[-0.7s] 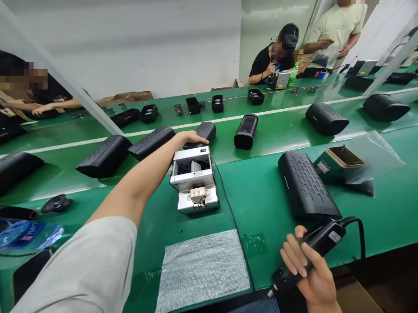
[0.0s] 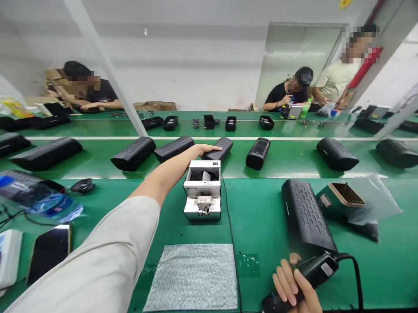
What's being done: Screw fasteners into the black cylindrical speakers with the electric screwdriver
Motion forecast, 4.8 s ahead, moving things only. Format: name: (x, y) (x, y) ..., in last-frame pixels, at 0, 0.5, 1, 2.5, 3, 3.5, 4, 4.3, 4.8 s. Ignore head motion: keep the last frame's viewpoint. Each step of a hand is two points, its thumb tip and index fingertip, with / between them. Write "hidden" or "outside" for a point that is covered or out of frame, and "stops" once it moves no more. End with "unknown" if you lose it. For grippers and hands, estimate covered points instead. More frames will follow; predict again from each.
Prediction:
black cylindrical speaker: (219, 150) (193, 107) (190, 255) (200, 281) (200, 285) (193, 287) (183, 296) (185, 291) (199, 286)
black electric screwdriver: (302, 281) (301, 285) outside (228, 199) (201, 156) (124, 241) (69, 237) (54, 250) hidden
left hand: (223, 149)/(218, 156) (199, 122)/(183, 108) (166, 267)/(166, 227) outside/(160, 241) outside/(161, 246) outside/(166, 248) outside/(167, 253) outside/(167, 254) outside/(170, 251)
right hand: (292, 267)/(290, 267) (294, 268)/(290, 265) outside/(293, 298) (210, 163)/(229, 165) (188, 151)/(185, 156) (107, 196)/(102, 232) (74, 228)/(65, 221) (45, 237)/(69, 227) unknown

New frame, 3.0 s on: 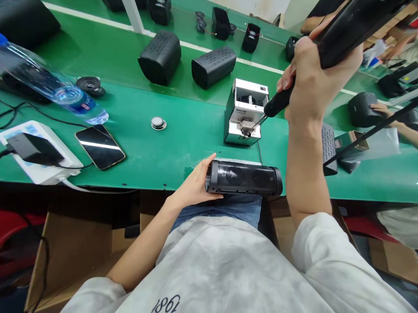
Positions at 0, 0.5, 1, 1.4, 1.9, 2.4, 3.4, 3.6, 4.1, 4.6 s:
black cylindrical speaker: (244, 179) (243, 179) (241, 181) (240, 179) (244, 178) (231, 180) (240, 180) stops
black electric screwdriver: (330, 48) (284, 114) (233, 100) (232, 106) hidden hidden (290, 175) (291, 180) (291, 172) (292, 172)
left hand: (221, 196)/(216, 153) (224, 197)/(218, 156) (226, 198)/(219, 158) (225, 198)/(220, 159) (223, 198)/(221, 158) (219, 195)/(215, 157) (219, 202)/(212, 155) (218, 175)/(212, 153) (220, 173)/(215, 162) (223, 173)/(216, 164)
right hand: (294, 41)/(311, 43) (309, 47)/(309, 89) (213, 97)/(220, 81) (200, 97)/(221, 91) unknown

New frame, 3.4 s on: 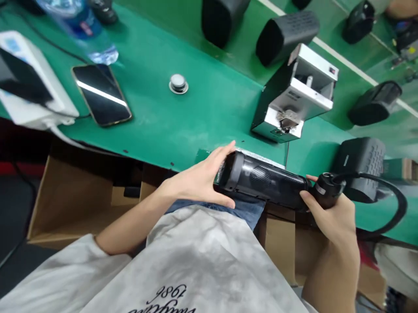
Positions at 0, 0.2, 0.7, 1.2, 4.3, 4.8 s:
black cylindrical speaker: (263, 182) (268, 182) (267, 181) (266, 181) (272, 184) (272, 184)
small round silver speaker driver: (178, 84) (178, 84) (178, 84) (178, 84) (298, 171) (258, 128)
left hand: (235, 202)/(239, 143) (244, 172)/(240, 141) (246, 170)/(240, 153) (251, 171)/(240, 156) (300, 175)/(300, 174) (269, 141)/(260, 121)
right hand: (301, 191)/(308, 179) (301, 192)/(301, 185) (304, 197)/(297, 176) (303, 203)/(300, 178) unknown

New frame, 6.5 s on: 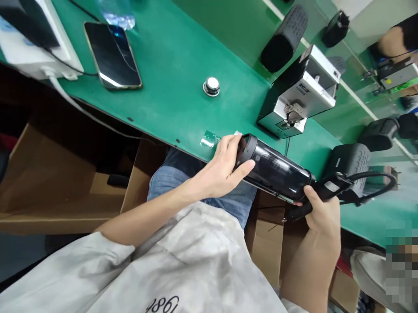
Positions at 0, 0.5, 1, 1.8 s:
black cylindrical speaker: (274, 170) (268, 169) (258, 170) (248, 178)
left hand: (254, 164)/(245, 135) (241, 181)/(260, 139) (252, 180)/(259, 143) (238, 181)/(265, 145)

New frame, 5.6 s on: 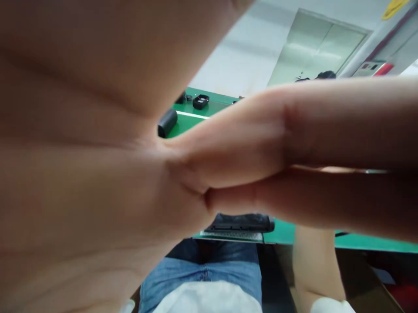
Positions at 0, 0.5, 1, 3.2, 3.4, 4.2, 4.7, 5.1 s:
black electric screwdriver: hidden (296, 124) (279, 124) hidden hidden (342, 156) (326, 130) (290, 128)

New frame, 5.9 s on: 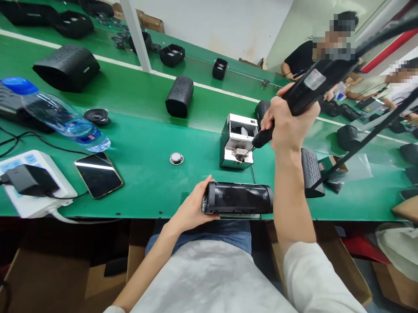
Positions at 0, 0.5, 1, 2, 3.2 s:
black electric screwdriver: (302, 96) (311, 118) (276, 124) (242, 135) (322, 121)
right hand: (274, 97)/(280, 97) (290, 109)/(299, 104) (254, 115)/(263, 107) (199, 144)/(217, 143) (293, 115)/(300, 115)

